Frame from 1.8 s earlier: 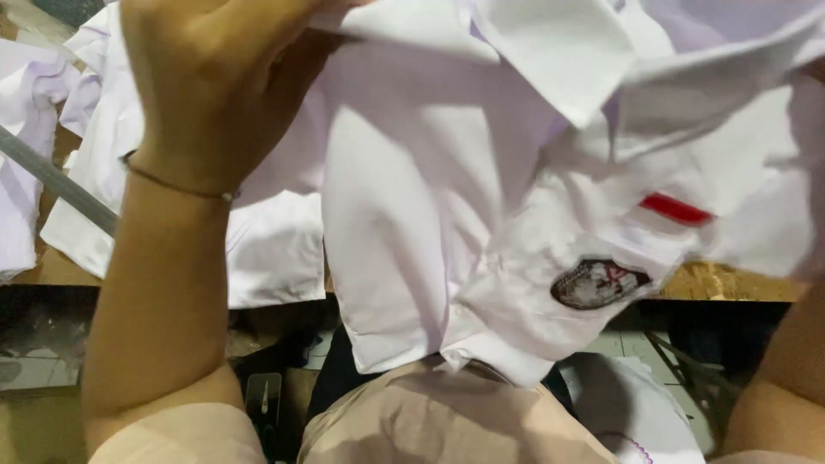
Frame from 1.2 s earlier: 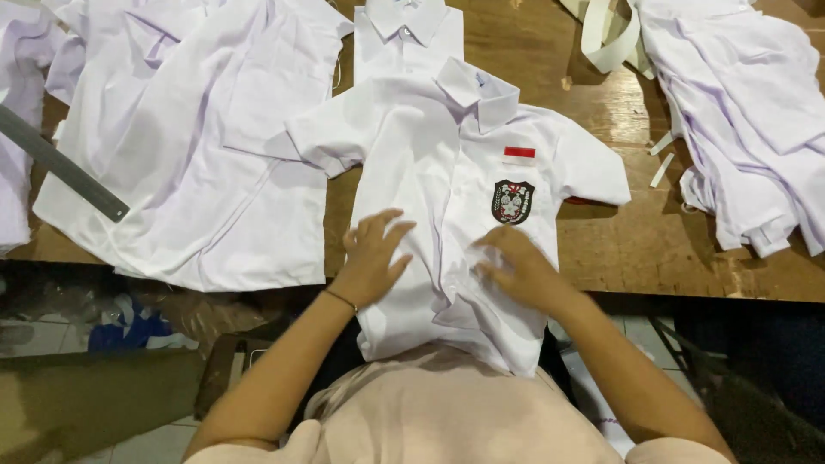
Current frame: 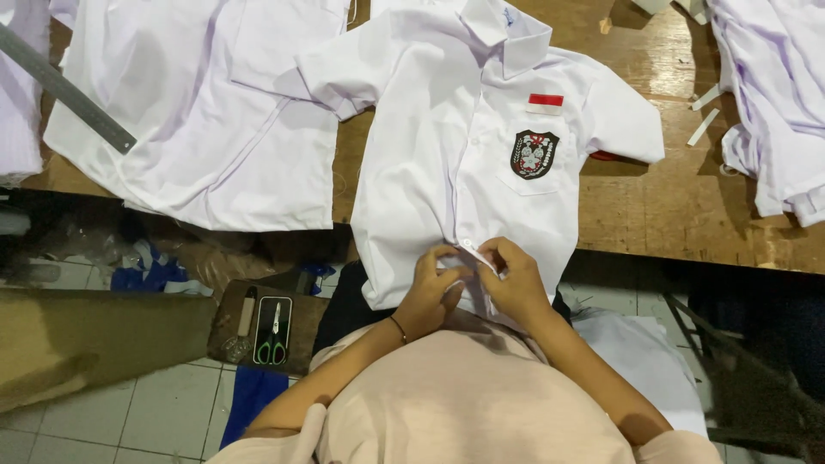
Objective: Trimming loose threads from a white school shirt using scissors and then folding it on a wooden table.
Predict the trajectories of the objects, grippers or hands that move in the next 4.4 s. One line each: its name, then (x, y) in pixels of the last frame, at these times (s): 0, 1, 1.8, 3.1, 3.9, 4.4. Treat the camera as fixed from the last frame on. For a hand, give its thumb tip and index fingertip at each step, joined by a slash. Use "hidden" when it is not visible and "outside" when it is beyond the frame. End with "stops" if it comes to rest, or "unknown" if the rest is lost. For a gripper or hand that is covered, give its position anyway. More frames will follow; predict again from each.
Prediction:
white school shirt with badge: (470, 161) (468, 156) (466, 164) (496, 104) (497, 163) (501, 177)
left hand: (462, 285)/(471, 276) (430, 287)/(446, 281) (448, 292)/(425, 300) (328, 54)/(303, 106) (386, 146)/(363, 167) (555, 57)/(575, 25)
right hand: (480, 266)/(480, 254) (480, 268)/(477, 259) (505, 52)/(506, 58) outside/(731, 37) (655, 116)/(674, 115) (636, 158)/(643, 158)

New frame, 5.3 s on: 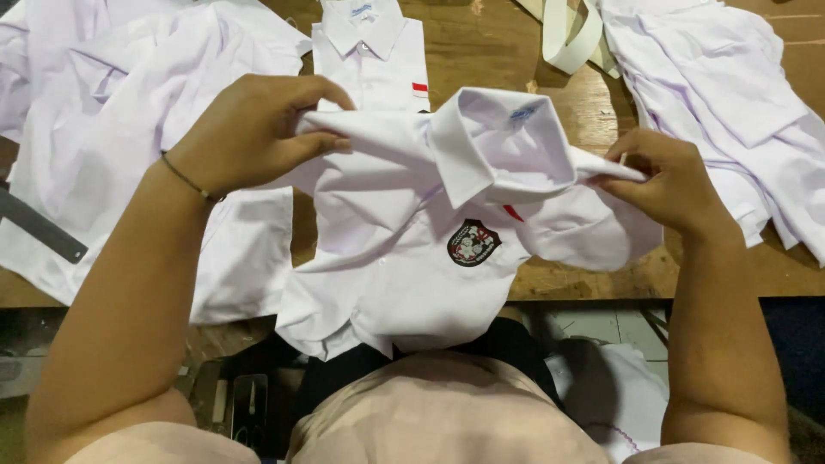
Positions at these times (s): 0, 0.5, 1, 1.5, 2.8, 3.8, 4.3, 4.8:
white school shirt with badge: (432, 232) (430, 259) (415, 265) (413, 262) (411, 253) (416, 250) stops
red-handled scissors: hidden hidden (504, 158) (526, 143) (542, 136) stops
left hand: (345, 150)/(344, 121) (278, 178)/(268, 188) (344, 180)/(352, 166) (387, 168)/(391, 155) (390, 153)/(380, 136) (399, 163)/(389, 126) (386, 151)/(389, 152) (388, 156)/(392, 148)
right hand: (588, 189)/(606, 170) (604, 171)/(601, 158) (502, 166)/(507, 152) (526, 150)/(529, 137) (457, 147)/(449, 130) (464, 164)/(469, 144) (464, 152)/(456, 135) (461, 154)/(464, 145)

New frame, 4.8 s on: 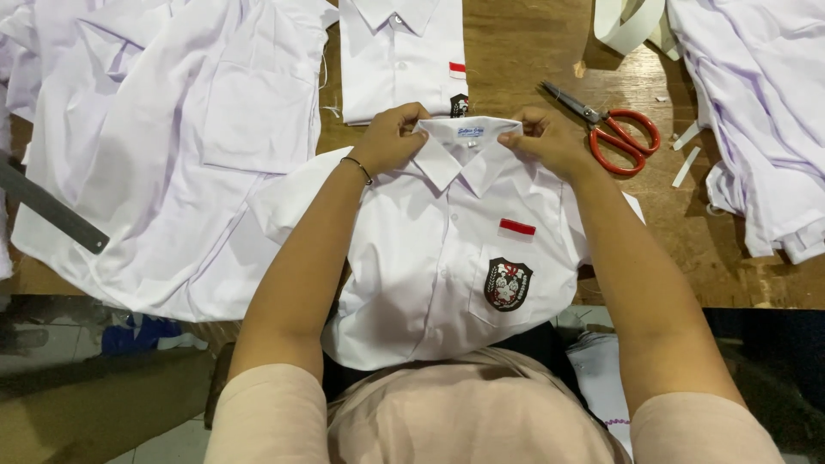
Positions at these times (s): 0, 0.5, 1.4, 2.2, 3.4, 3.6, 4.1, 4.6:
left hand: (424, 140)/(429, 132) (461, 126)/(455, 129) (444, 117)/(460, 112) (452, 123)/(432, 133) (411, 124)/(422, 121) (412, 132)/(433, 113) (413, 134)/(440, 132) (424, 138)/(420, 140)
right hand: (504, 141)/(508, 130) (501, 140)/(505, 128) (498, 127)/(485, 132) (479, 127)/(510, 130) (499, 141)/(508, 122) (464, 160)/(465, 149) (454, 160)/(456, 160) (453, 168)/(457, 170)

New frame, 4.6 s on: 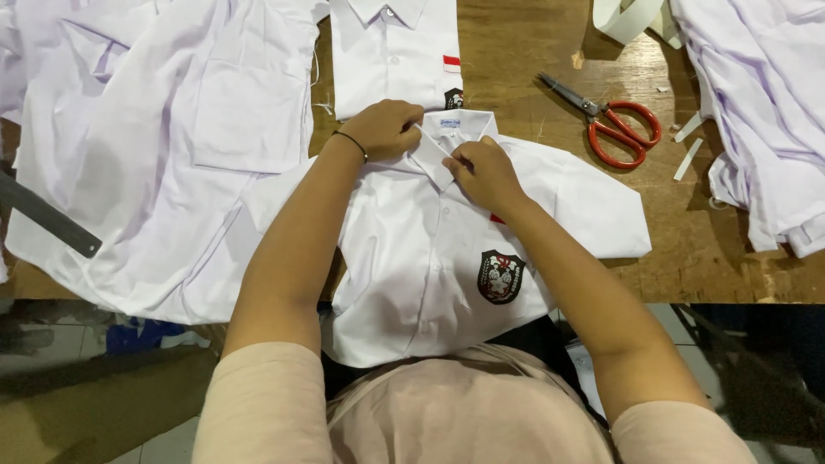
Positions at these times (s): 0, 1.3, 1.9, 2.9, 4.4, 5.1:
left hand: (417, 132)/(413, 134) (438, 161)/(427, 128) (434, 164)/(435, 133) (431, 162)/(433, 136) (409, 144)/(404, 110) (371, 164)/(363, 145)
right hand: (448, 162)/(452, 164) (452, 164)/(451, 131) (458, 165)/(456, 134) (455, 163)/(469, 119) (432, 130)/(430, 119) (451, 82)/(468, 96)

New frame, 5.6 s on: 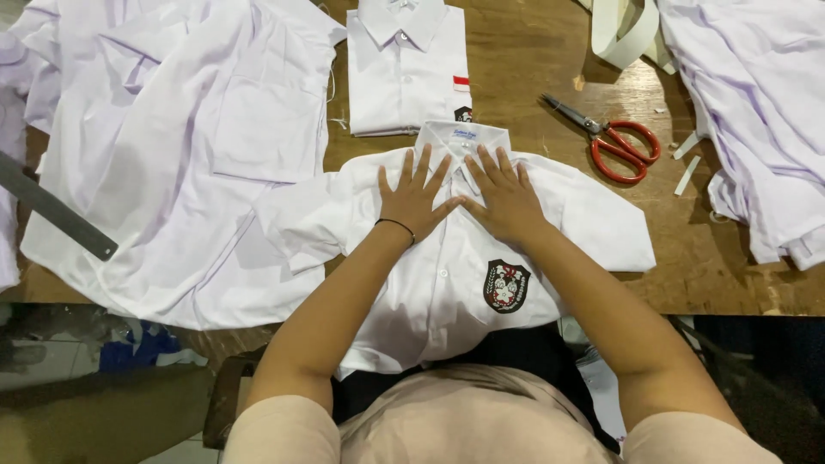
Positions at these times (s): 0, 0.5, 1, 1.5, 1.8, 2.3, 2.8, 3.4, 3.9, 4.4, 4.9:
left hand: (459, 196)/(449, 155) (449, 163)/(436, 147) (451, 167)/(439, 137) (438, 160)/(412, 127) (445, 164)/(415, 126) (445, 165)/(414, 123) (446, 165)/(417, 125) (455, 181)/(454, 148) (380, 197)/(373, 169) (536, 225)/(535, 196) (543, 202)/(541, 197)
right hand: (459, 197)/(466, 161) (479, 169)/(487, 146) (469, 173)/(496, 137) (490, 140)/(503, 105) (488, 129)/(490, 124) (526, 106)/(532, 110) (564, 114)/(576, 105) (464, 185)/(466, 153) (608, 205)/(619, 183) (568, 223)/(583, 226) (551, 242)/(557, 235)

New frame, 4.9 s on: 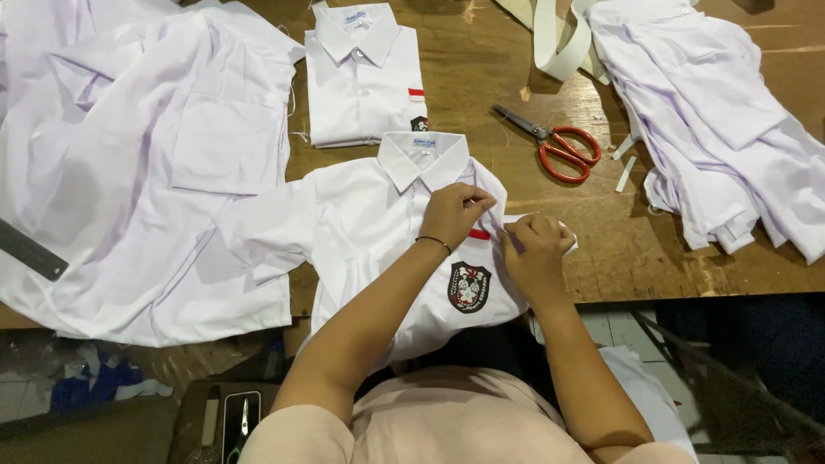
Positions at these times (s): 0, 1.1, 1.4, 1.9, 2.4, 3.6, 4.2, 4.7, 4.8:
left hand: (491, 201)/(490, 197) (491, 203)/(516, 188) (494, 208)/(491, 203) (410, 170)/(416, 130) (298, 197)/(292, 194) (348, 298)/(341, 283) (339, 315)/(333, 326) (360, 327)/(346, 333) (363, 326)/(348, 331)
right hand: (502, 239)/(507, 231) (494, 244)/(497, 236) (495, 245)/(498, 234) (513, 224)/(526, 213) (554, 175)/(564, 179) (591, 211)/(578, 219) (598, 206)/(615, 204) (587, 213)/(611, 195) (578, 214)/(617, 185)

